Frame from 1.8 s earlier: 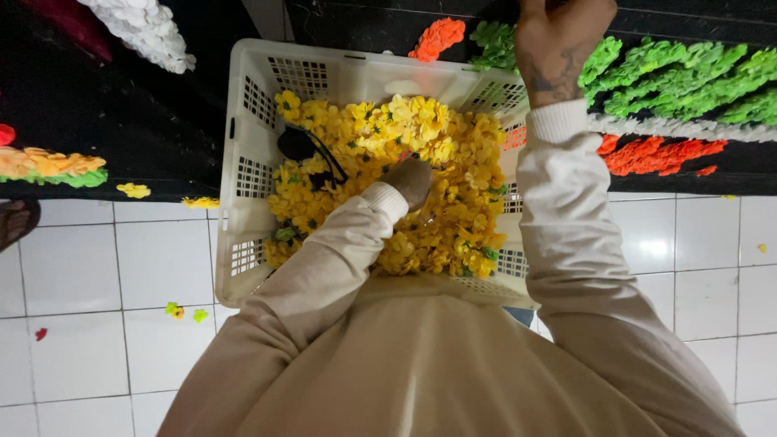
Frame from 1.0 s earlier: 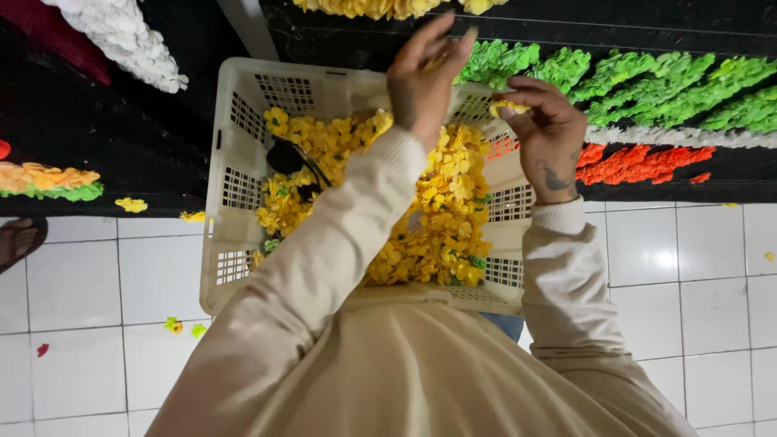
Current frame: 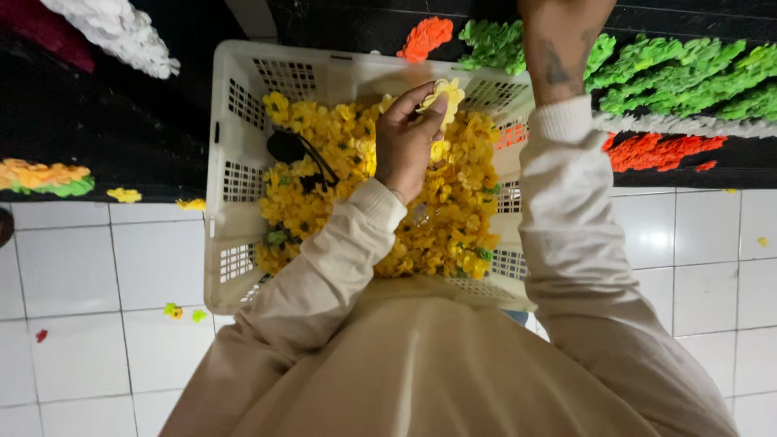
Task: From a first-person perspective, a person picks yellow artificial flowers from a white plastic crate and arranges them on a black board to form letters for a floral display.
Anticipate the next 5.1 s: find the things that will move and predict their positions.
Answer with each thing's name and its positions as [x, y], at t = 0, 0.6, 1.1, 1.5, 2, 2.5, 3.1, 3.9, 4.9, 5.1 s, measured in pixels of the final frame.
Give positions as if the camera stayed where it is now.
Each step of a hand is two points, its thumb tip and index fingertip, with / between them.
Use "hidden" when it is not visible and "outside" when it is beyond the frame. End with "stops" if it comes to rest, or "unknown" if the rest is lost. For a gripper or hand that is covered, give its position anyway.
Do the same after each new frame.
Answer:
yellow artificial flower: [446, 97] [449, 109] [450, 107] [493, 64] [516, 17] outside hidden hidden hidden hidden
yellow artificial flower: hidden hidden hidden hidden hidden hidden [468, 117] [499, 86] [506, 55] [437, 125]
left hand: [443, 104]/[435, 92] [447, 108]/[443, 91] [448, 104]/[442, 91] [450, 112]/[445, 84] [435, 100]/[437, 96] [437, 103]/[440, 99] [443, 117]/[446, 104] [459, 244]/[469, 238] [430, 168]/[414, 179] [428, 162]/[419, 174]

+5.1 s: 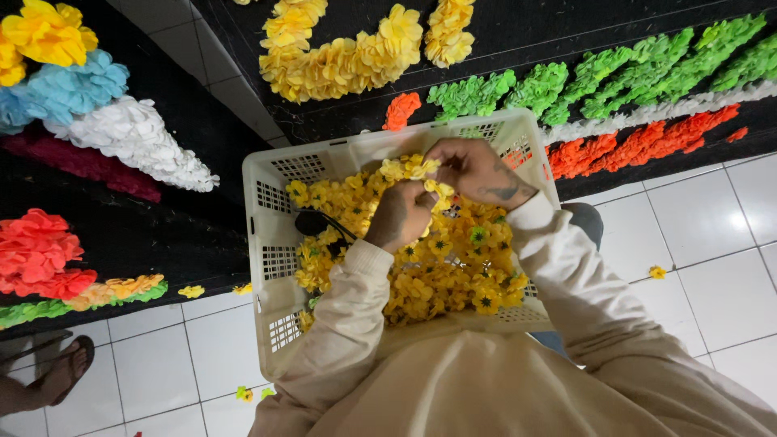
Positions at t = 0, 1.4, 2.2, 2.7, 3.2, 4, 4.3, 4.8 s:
yellow artificial flower: [427, 166] [441, 145] [497, 30] [493, 15] outside hidden hidden hidden
yellow artificial flower: [439, 193] [396, 171] [406, 156] [411, 159] [416, 162] hidden hidden hidden
yellow artificial flower: hidden hidden hidden hidden hidden [430, 177] [418, 168] hidden
left hand: [434, 199]/[430, 211] [417, 164]/[408, 157] [407, 156]/[400, 146] [418, 158]/[411, 152] [417, 159]/[409, 153] [420, 168]/[416, 147] [414, 178]/[413, 148] [409, 157]/[409, 146]
right hand: [432, 164]/[424, 157] [441, 145]/[439, 135] [503, 26]/[512, 19] [489, 8]/[501, 7] [438, 121]/[445, 119] unknown

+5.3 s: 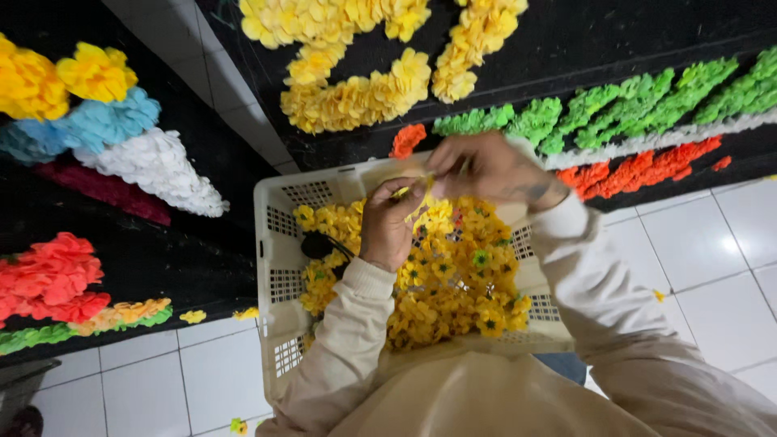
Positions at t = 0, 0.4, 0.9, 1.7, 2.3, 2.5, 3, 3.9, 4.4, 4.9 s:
yellow artificial flower: [425, 186] [536, 22] hidden hidden hidden hidden hidden hidden hidden hidden
yellow artificial flower: hidden [416, 191] [418, 187] [448, 166] outside hidden hidden hidden hidden hidden
yellow artificial flower: hidden hidden hidden [413, 190] [417, 186] [416, 186] [423, 189] [445, 201] [536, 124] [530, 104]
left hand: [420, 189]/[413, 182] [409, 187]/[406, 171] [414, 187]/[414, 174] [427, 190]/[421, 165] [416, 186]/[404, 182] [416, 185]/[405, 182] [424, 186]/[415, 185] [442, 195]/[435, 186] [458, 283]/[447, 275] [441, 304]/[453, 297]
right hand: [439, 181]/[434, 165] [537, 19]/[541, 16] outside/[569, 7] [457, 168]/[443, 152] outside unknown

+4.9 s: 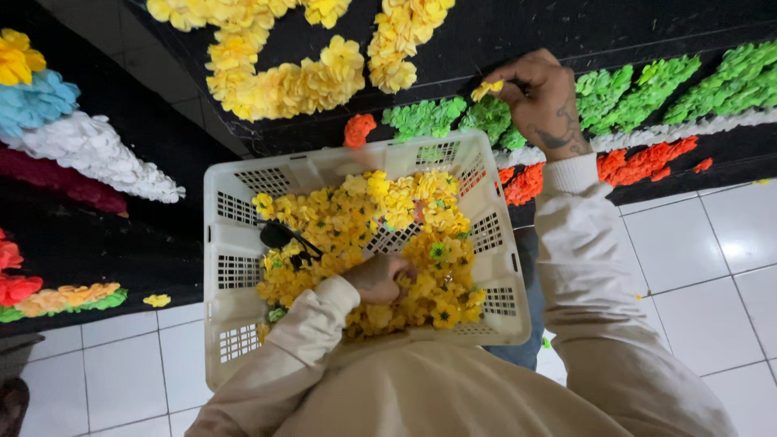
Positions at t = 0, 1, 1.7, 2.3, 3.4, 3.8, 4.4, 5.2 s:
yellow artificial flower: [487, 89] outside outside stops
yellow artificial flower: hidden hidden [426, 119] outside outside stops
yellow artificial flower: hidden hidden hidden [382, 185] outside outside outside outside
yellow artificial flower: hidden hidden hidden hidden hidden [386, 190] [528, 29] outside
left hand: [406, 293]/[419, 286] [377, 210]/[370, 201] [382, 145]/[380, 135] [375, 188]/[381, 170] [381, 189]/[386, 181] [386, 195]/[386, 184] [387, 202]/[390, 175] [392, 218]/[396, 185]
right hand: [496, 84]/[488, 78] outside [436, 120]/[439, 113] outside outside outside [542, 31]/[539, 20] [484, 72]/[487, 74]

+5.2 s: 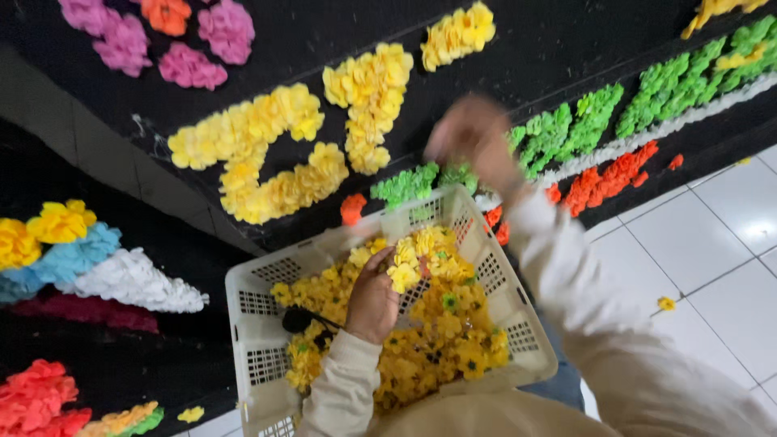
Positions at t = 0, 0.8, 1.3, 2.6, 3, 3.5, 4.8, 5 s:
yellow artificial flower: [403, 276] [469, 58] [450, 49] [449, 70] [449, 70] hidden hidden hidden
yellow artificial flower: hidden [392, 250] [411, 235] [422, 236] [456, 112] [443, 69] [443, 86] [443, 86]
handful of yellow flowers: hidden hidden hidden hidden hidden hidden [432, 287] [414, 297]
left hand: [397, 273]/[394, 242] [385, 258]/[381, 246] [408, 246]/[403, 252] [409, 257]/[409, 238] [411, 248]/[417, 240] [407, 241]/[424, 235] [436, 269]/[441, 276] [422, 266]/[425, 277]
right hand: [441, 135]/[444, 136] [469, 58]/[478, 49] [454, 54]/[475, 67] [418, 227]/[408, 223] [453, 110]/[455, 99] [453, 70]/[465, 79] [430, 156]/[436, 157] [414, 270]/[406, 266]

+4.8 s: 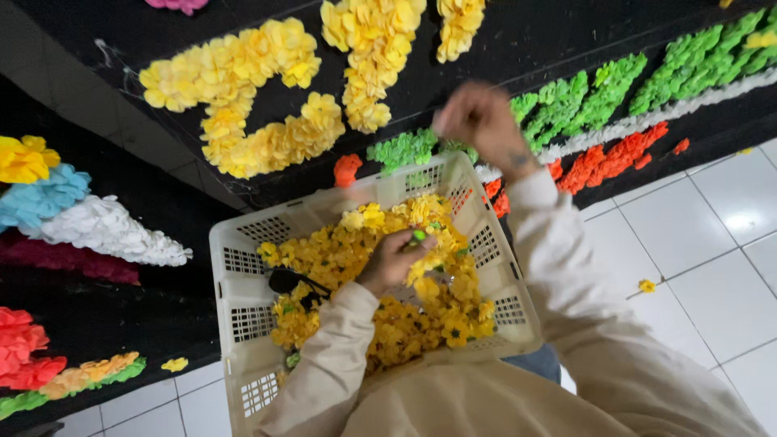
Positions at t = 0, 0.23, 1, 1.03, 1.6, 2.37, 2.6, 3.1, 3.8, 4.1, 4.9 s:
handful of yellow flowers: [425, 261] [407, 270] [388, 248] [388, 251] [390, 246] [390, 245] [392, 245] [391, 247] [392, 254] [396, 252] [395, 228]
yellow artificial flower: hidden hidden [418, 205] [417, 210] [451, 113] hidden hidden hidden hidden hidden hidden
yellow artificial flower: hidden hidden hidden hidden hidden [366, 213] [405, 208] [461, 86] [453, 57] [453, 57] hidden
yellow artificial flower: hidden hidden hidden hidden hidden hidden hidden hidden [393, 210] [452, 91] [451, 56]
left hand: [431, 243]/[436, 251] [417, 239]/[419, 251] [380, 214]/[395, 199] [383, 214]/[396, 199] [377, 211]/[386, 196] [375, 207]/[377, 197] [394, 213]/[387, 203] [386, 209]/[391, 206] [386, 205]/[409, 213] [395, 219]/[403, 204] [383, 209]/[380, 229]
right hand: [436, 122]/[442, 124] [409, 243]/[401, 238] [409, 221]/[389, 193] [398, 230]/[383, 199] [458, 114]/[455, 103] [397, 199]/[399, 194] [396, 216]/[398, 205] [461, 80]/[461, 75] [409, 203]/[398, 196] [455, 90]/[456, 86] [451, 107]/[459, 98]

